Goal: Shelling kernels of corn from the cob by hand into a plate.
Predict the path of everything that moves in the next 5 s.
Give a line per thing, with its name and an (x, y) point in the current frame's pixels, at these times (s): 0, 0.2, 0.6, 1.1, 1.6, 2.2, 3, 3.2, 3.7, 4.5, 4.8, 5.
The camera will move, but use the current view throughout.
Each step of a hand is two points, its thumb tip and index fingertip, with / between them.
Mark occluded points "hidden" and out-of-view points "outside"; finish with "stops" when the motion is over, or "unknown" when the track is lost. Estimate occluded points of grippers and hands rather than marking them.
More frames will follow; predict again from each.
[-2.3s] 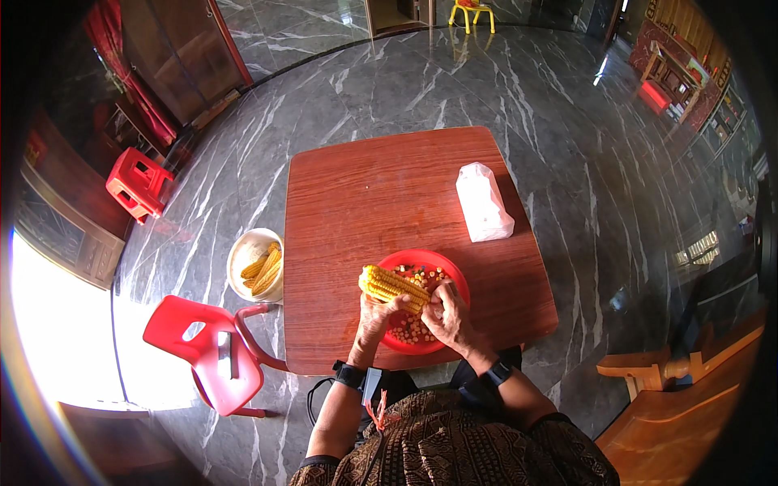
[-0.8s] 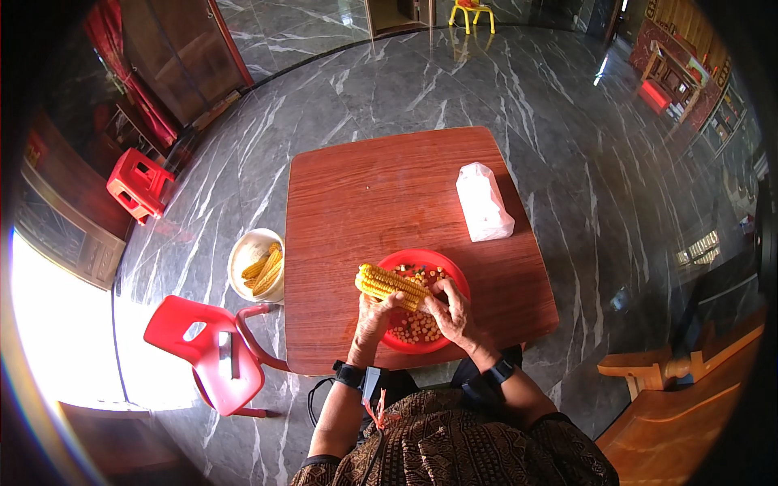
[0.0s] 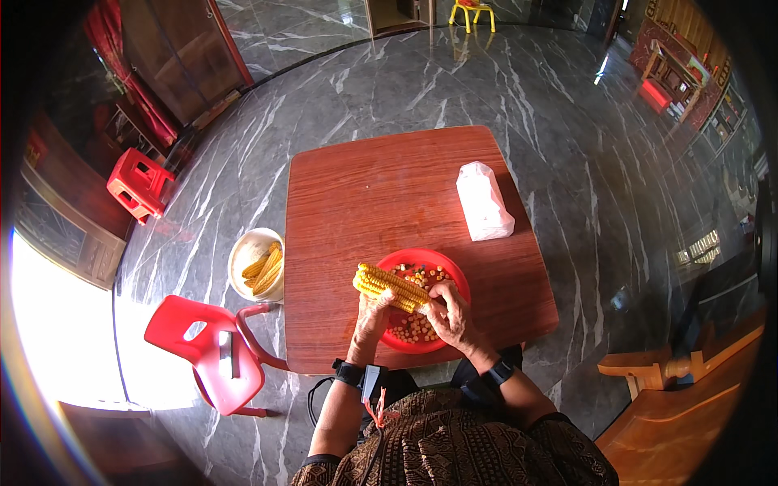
right hand: (428, 304)/(434, 296) (421, 306)/(432, 295) (421, 306)/(430, 294) (425, 305)/(429, 292) (421, 307)/(427, 292) (438, 296)/(429, 288) (461, 284)/(440, 267) (462, 282)/(441, 267) (464, 279)/(452, 276) stops

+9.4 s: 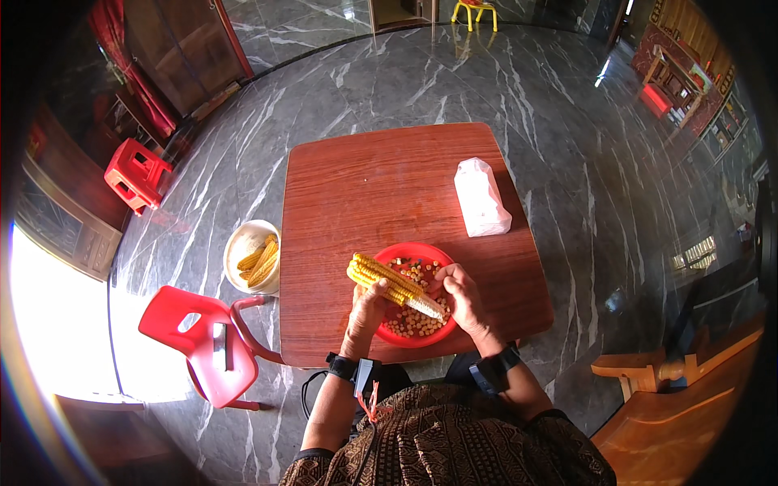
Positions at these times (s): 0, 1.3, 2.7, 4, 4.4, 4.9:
right hand: (450, 276)/(442, 280) (423, 300)/(422, 290) (421, 302)/(420, 293) (461, 266)/(433, 277) (419, 299)/(424, 287) (425, 291)/(427, 288)

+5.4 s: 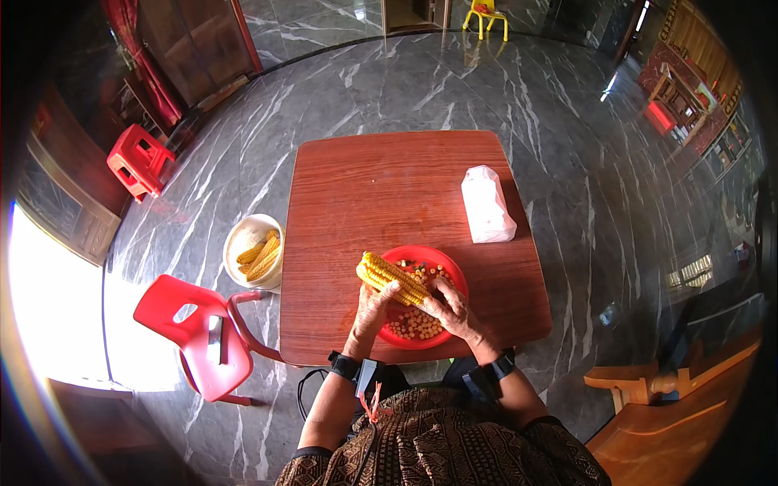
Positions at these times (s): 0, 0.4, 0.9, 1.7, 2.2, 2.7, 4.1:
right hand: (424, 303)/(429, 287) (428, 298)/(429, 290) (425, 299)/(429, 290) (461, 275)/(434, 271) (468, 279)/(446, 272) (467, 281)/(456, 284) (412, 310)/(425, 290)

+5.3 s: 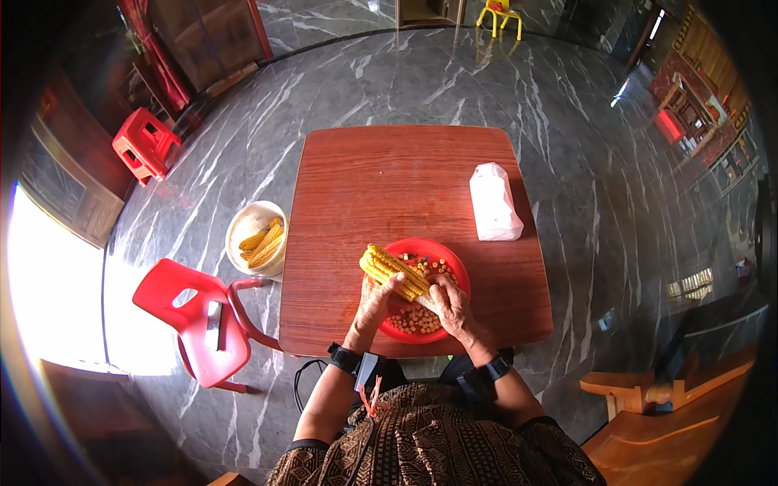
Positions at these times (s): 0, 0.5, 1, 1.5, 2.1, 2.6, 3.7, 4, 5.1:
right hand: (434, 287)/(429, 281) (432, 289)/(428, 278) (431, 288)/(429, 279) (436, 288)/(430, 281) (423, 293)/(429, 283) stops

